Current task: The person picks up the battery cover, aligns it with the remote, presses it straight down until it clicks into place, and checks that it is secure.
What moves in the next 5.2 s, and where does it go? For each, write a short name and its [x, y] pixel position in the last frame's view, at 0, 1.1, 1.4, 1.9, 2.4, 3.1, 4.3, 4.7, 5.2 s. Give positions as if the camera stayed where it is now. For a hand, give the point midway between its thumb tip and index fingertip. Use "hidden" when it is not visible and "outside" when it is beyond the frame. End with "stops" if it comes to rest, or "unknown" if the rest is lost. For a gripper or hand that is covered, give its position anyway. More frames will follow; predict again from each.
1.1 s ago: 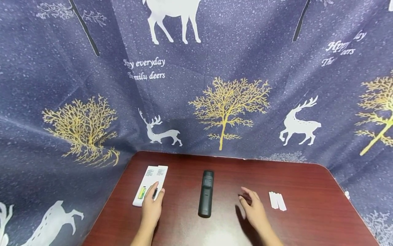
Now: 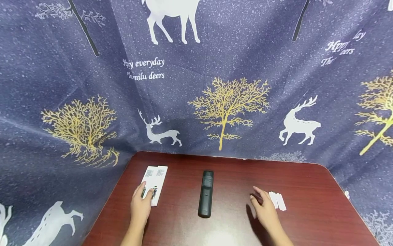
left hand: [146, 187] [138, 191] [137, 192] [136, 194] [136, 194] [136, 194] [137, 196] stops
right hand: [253, 192] [264, 193] [268, 195] [273, 197] [275, 198] [275, 199] [270, 203] stops

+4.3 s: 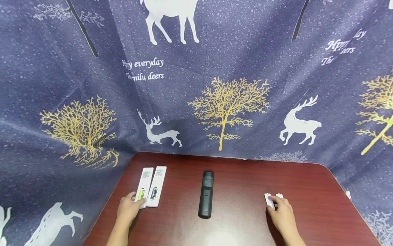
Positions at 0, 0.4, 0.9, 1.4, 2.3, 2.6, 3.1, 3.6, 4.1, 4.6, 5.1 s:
left hand: [137, 197] [138, 197] [138, 197] [138, 197] [135, 194] [135, 194] [134, 194] [134, 194] [130, 191] [135, 190] [139, 190]

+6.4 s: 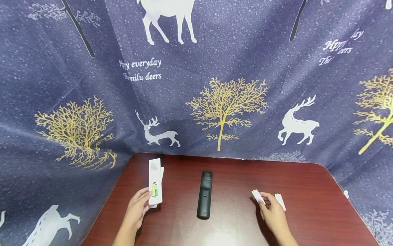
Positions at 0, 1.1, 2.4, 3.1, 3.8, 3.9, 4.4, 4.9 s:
white remote with green batteries: [155, 181] [164, 182] [174, 183] [179, 184] [184, 185] [184, 185] [186, 186] [189, 187]
white battery cover: [258, 197] [253, 199] [246, 200] [243, 200] [242, 200] [242, 200] [241, 199] [238, 199]
left hand: [149, 191] [159, 192] [170, 195] [175, 196] [180, 198] [180, 198] [182, 199] [184, 200]
right hand: [260, 199] [254, 200] [248, 201] [243, 198] [243, 199] [243, 199] [242, 198] [240, 197]

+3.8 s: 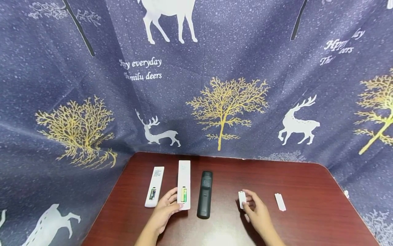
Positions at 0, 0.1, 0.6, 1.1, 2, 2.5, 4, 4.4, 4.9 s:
white remote with green batteries: [184, 184] [184, 184] [186, 185] [189, 186] [191, 186] [194, 187] [203, 188] [205, 188] [206, 189]
white battery cover: [242, 200] [242, 200] [241, 199] [239, 198] [234, 198] [231, 198] [224, 197] [221, 197] [219, 197]
left hand: [180, 197] [180, 197] [182, 198] [184, 200] [187, 199] [189, 200] [198, 201] [200, 201] [202, 201]
right hand: [243, 198] [243, 198] [242, 198] [240, 197] [235, 195] [232, 195] [224, 195] [222, 195] [219, 194]

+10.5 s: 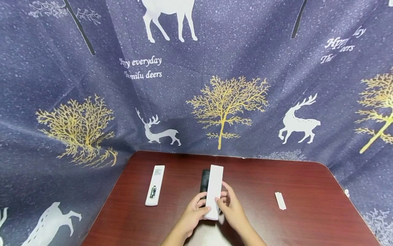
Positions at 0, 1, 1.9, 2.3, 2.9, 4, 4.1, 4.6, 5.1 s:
left hand: [209, 200] [209, 202] [210, 202] [211, 203] [211, 204] [213, 207] stops

